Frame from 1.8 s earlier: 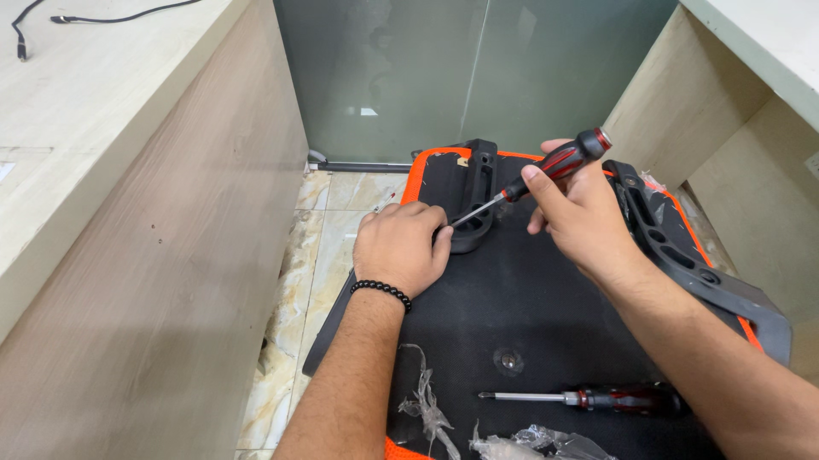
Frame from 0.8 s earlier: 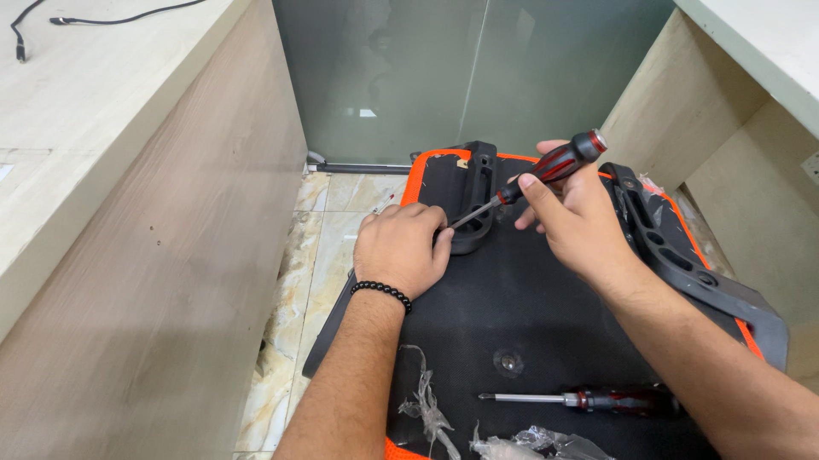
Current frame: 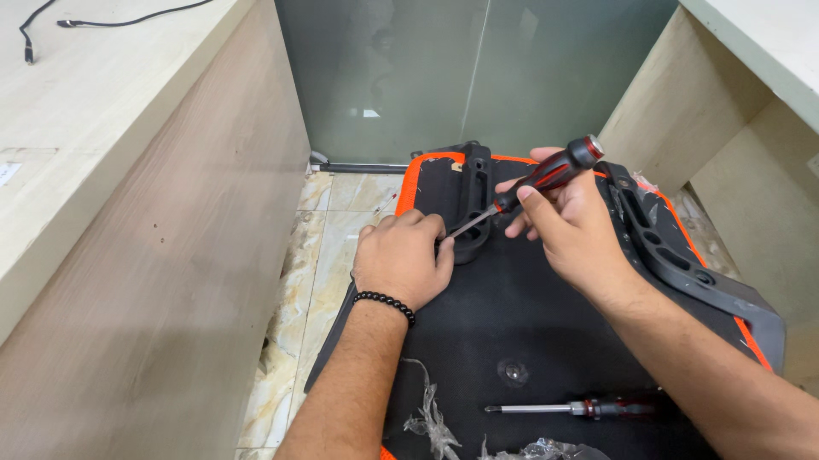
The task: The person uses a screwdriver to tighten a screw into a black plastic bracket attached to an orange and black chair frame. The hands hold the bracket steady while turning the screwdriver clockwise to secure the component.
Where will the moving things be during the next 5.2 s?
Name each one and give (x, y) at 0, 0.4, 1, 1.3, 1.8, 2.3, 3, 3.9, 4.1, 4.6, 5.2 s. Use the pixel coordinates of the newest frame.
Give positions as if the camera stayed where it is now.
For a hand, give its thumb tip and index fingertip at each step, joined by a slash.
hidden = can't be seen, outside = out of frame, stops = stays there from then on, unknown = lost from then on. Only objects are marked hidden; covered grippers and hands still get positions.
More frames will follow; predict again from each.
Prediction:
right hand: (529, 189)/(537, 157) (531, 181)/(534, 142) (520, 187)/(539, 148) (542, 186)/(545, 141) (541, 180)/(551, 142) (539, 189)/(548, 152) (537, 186)/(545, 155) (536, 190)/(544, 154) (531, 196)/(544, 158) (530, 195)/(542, 164) (534, 186)/(543, 166)

